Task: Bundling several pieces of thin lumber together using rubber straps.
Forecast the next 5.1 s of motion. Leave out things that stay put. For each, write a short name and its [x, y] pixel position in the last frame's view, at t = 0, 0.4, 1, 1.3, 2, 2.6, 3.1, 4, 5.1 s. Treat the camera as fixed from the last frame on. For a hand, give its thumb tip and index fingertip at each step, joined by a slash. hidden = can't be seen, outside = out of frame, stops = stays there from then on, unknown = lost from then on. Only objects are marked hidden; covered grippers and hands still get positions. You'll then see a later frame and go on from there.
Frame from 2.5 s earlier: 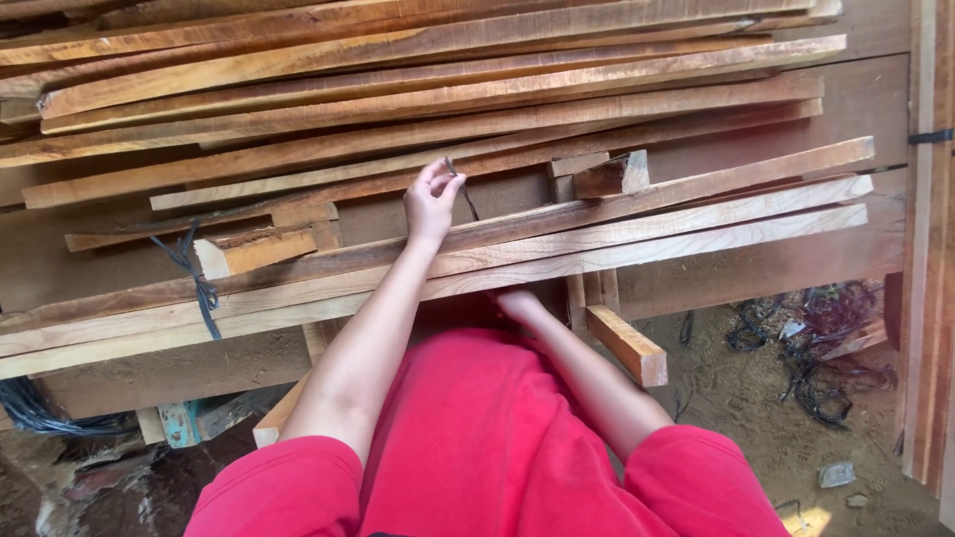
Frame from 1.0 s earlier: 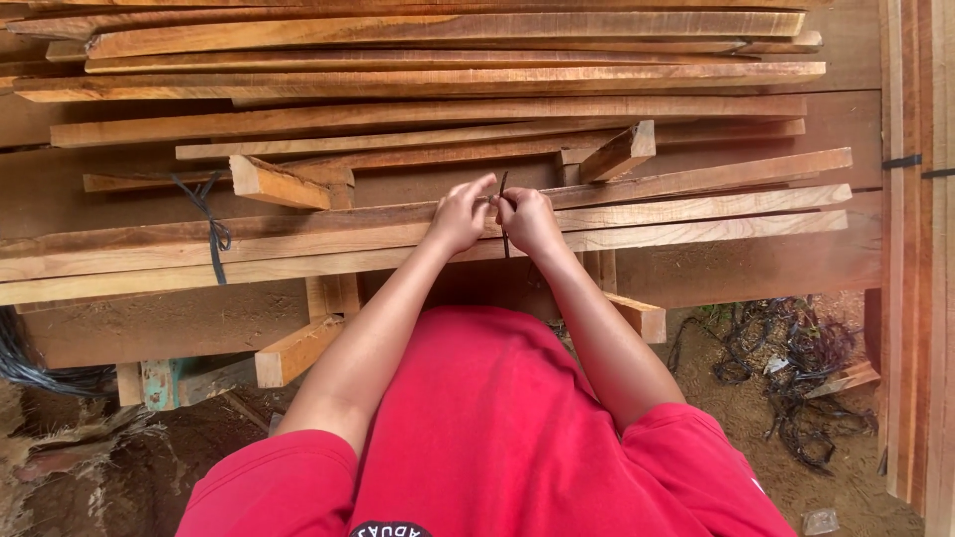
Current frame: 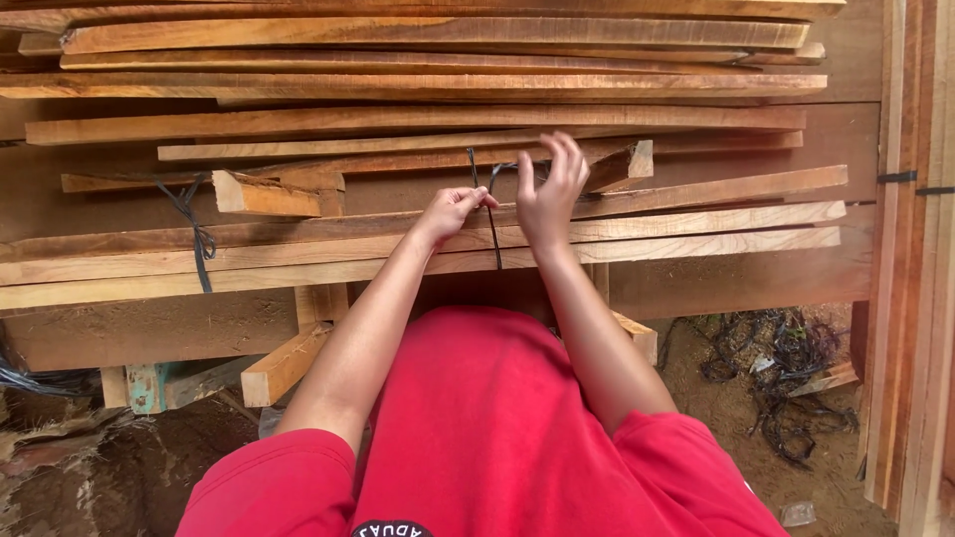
left hand: [486, 190]/[495, 204] [479, 186]/[490, 199] [482, 196]/[489, 206] [488, 195]/[492, 209] [485, 195]/[488, 208] [464, 169]/[469, 178] [475, 177]/[490, 191] [485, 204]/[486, 201] [491, 191]/[487, 199]
right hand: [522, 154]/[534, 142] [487, 232]/[488, 228] [492, 176]/[493, 176] [507, 163]/[509, 166] [491, 201]/[490, 203] [489, 199]/[491, 213] [491, 199]/[487, 208] [490, 206]/[501, 199] [483, 219]/[492, 221]

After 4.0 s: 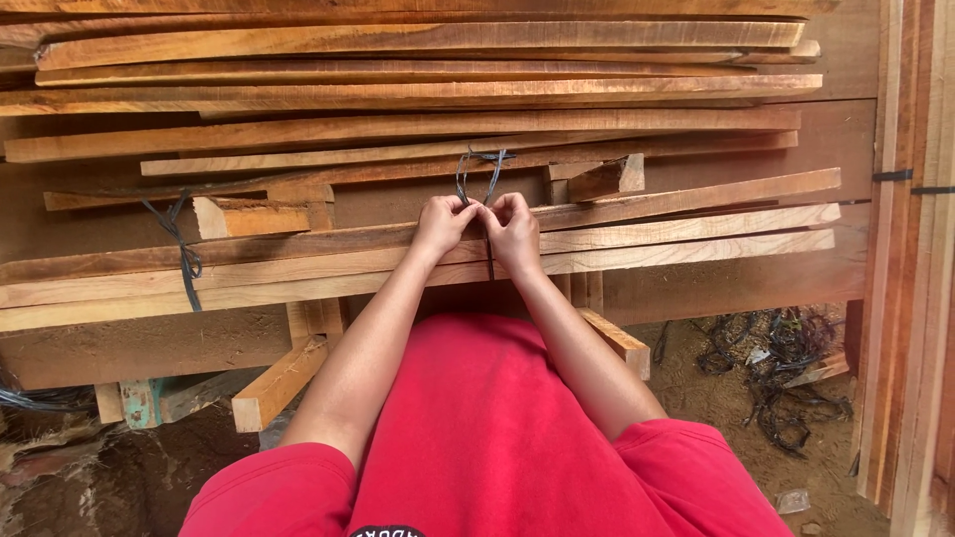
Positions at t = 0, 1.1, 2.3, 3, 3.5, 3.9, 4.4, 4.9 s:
left hand: [478, 210]/[479, 207] [484, 197]/[480, 206] [480, 194]/[483, 210] [482, 188]/[485, 204] [485, 207]/[487, 217] [487, 199]/[493, 216] stops
right hand: [482, 213]/[494, 206] [476, 226]/[485, 228] [491, 264]/[494, 271] [486, 238]/[483, 257] [484, 235]/[483, 252] [485, 235]/[483, 252] [488, 235]/[485, 253] [497, 219]/[487, 240]

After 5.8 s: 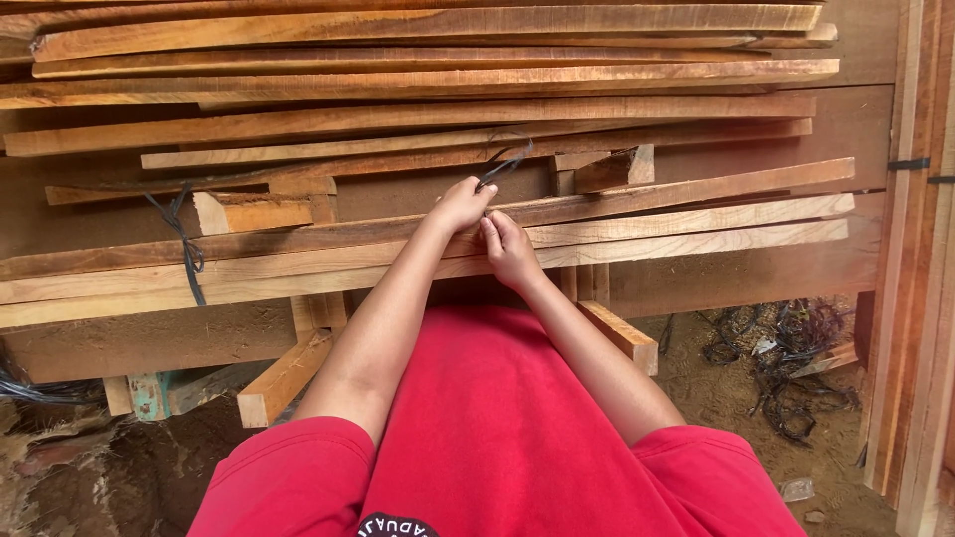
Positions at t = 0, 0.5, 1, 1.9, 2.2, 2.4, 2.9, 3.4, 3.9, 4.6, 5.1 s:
left hand: [492, 189]/[485, 197] [466, 154]/[473, 174] [484, 188]/[491, 205] [486, 184]/[492, 200] [478, 176]/[485, 195] [473, 171]/[481, 189] [468, 129]/[482, 148] [464, 173]/[481, 156] [456, 204]/[461, 200] [476, 203]/[476, 201] [475, 200]/[475, 199]
right hand: [485, 219]/[482, 239] [485, 221]/[483, 240] [484, 220]/[483, 240] [473, 230]/[479, 243] [497, 192]/[479, 204] [494, 185]/[475, 191] [475, 199]/[475, 199] [486, 193]/[475, 204] [479, 193]/[479, 197] [482, 192]/[483, 197] [481, 199]/[474, 192]

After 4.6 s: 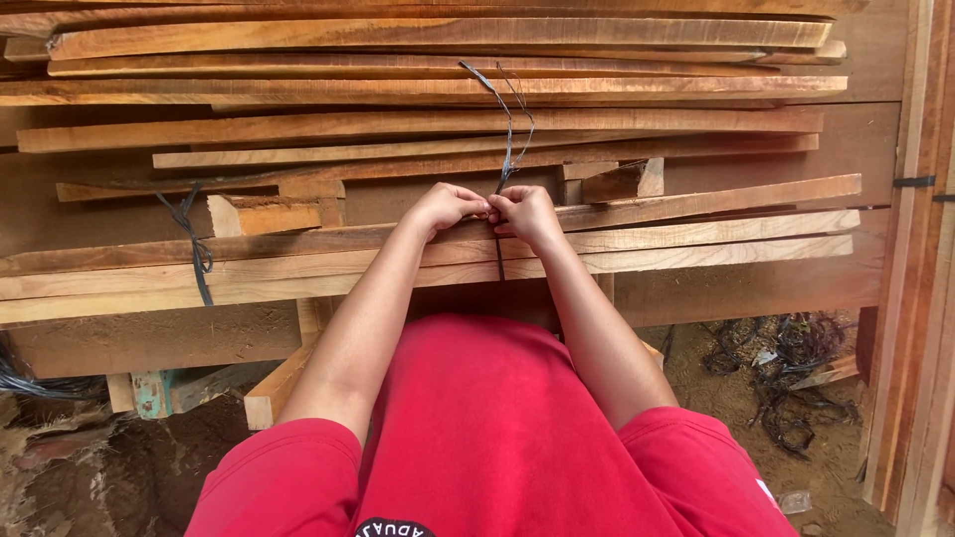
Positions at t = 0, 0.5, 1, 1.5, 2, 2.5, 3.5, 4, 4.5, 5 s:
left hand: [488, 208]/[487, 206] [485, 204]/[486, 203] [487, 206]/[489, 206] [489, 203]/[491, 204] [487, 198]/[485, 205] [494, 190]/[482, 212] [465, 176]/[468, 185] [474, 171]/[478, 189] [466, 180]/[473, 193] [464, 182]/[466, 191]
right hand: [494, 198]/[495, 202] [492, 205]/[486, 198] [498, 205]/[498, 205] [496, 210]/[499, 217] [494, 210]/[495, 206] [497, 205]/[496, 206] [499, 225]/[497, 223] [503, 227]/[501, 224] [509, 216]/[503, 214] [500, 239]/[496, 241]

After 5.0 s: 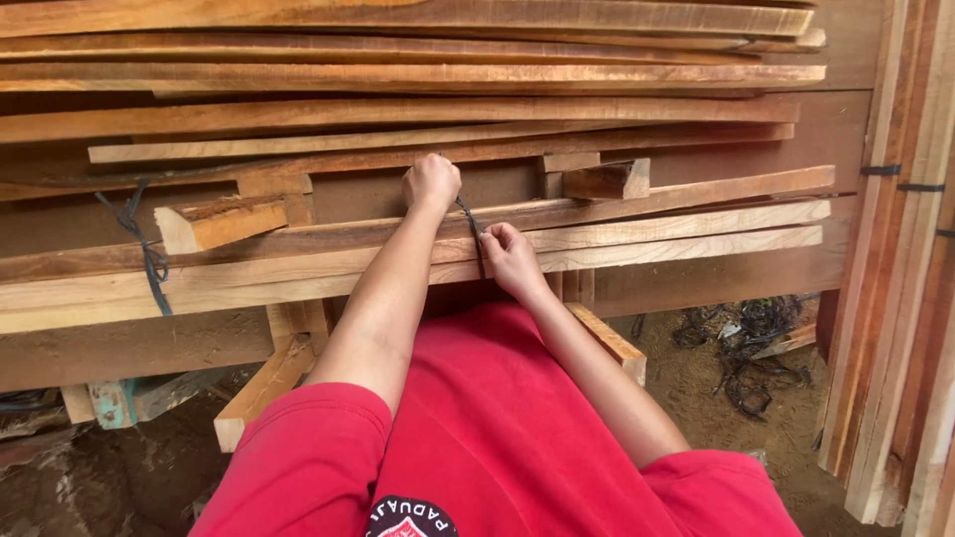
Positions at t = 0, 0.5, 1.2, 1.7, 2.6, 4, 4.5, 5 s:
bundle of thin wooden slats: [375, 257] [375, 257] [364, 241] [361, 242] [350, 254] [388, 280] stops
black rubber strap: [473, 224] [471, 228] [461, 214] [466, 230] [473, 230] [512, 266] stops
left hand: [441, 176]/[444, 185] [420, 167]/[410, 184] [372, 205]/[363, 202] [368, 207]/[367, 205] [335, 277]/[307, 280] [356, 284]/[373, 278] [362, 280]/[379, 274] [364, 282]/[375, 270]
right hand: [481, 237]/[477, 240] [498, 214]/[497, 206] [434, 210]/[455, 187] [401, 242]/[406, 189] [393, 273]/[410, 212] [440, 309]/[436, 254] [388, 296]/[411, 251] [392, 285]/[418, 253]

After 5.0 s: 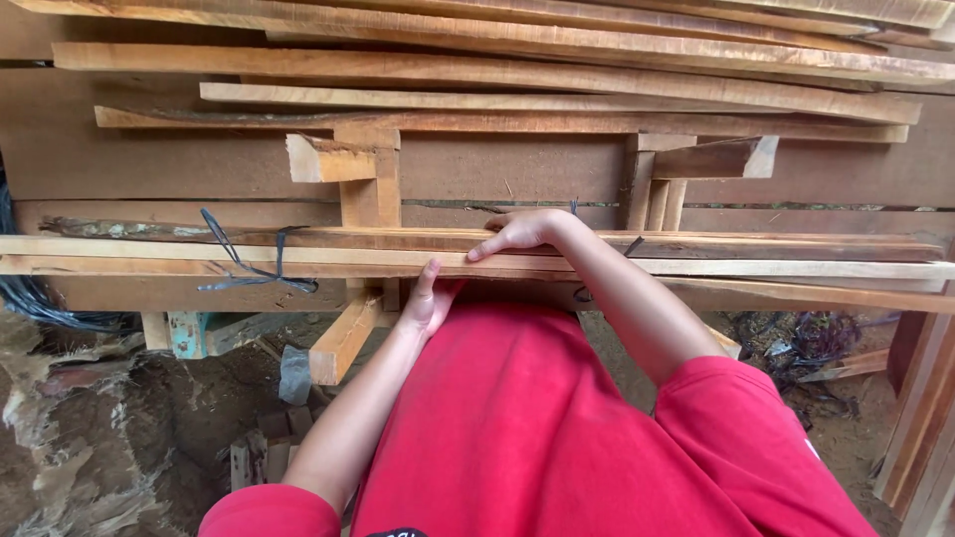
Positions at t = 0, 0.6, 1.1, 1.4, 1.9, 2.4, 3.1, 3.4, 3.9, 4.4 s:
bundle of thin wooden slats: [463, 255] [459, 254] [456, 227] [463, 223] [470, 224] [462, 225] [463, 218] [464, 209] [465, 213] [472, 214]
black rubber strap: [591, 251] [588, 253] [590, 205] [583, 190] [580, 195] [575, 228] [579, 208] [582, 192] [581, 203] [581, 211]
left hand: [441, 254]/[444, 244] [434, 244]/[429, 244] [379, 225]/[414, 226] [383, 210]/[410, 215] [397, 203]/[410, 223] [382, 210]/[391, 224] [359, 220]/[379, 225] stops
right hand: [472, 259]/[490, 231] [510, 281]/[511, 225] [500, 249]/[511, 200] [474, 232]/[507, 201] [478, 212]/[507, 198] [529, 208]/[553, 189] [555, 206]/[594, 196] [555, 210]/[583, 192] [549, 214]/[563, 191] [552, 218]/[566, 194]

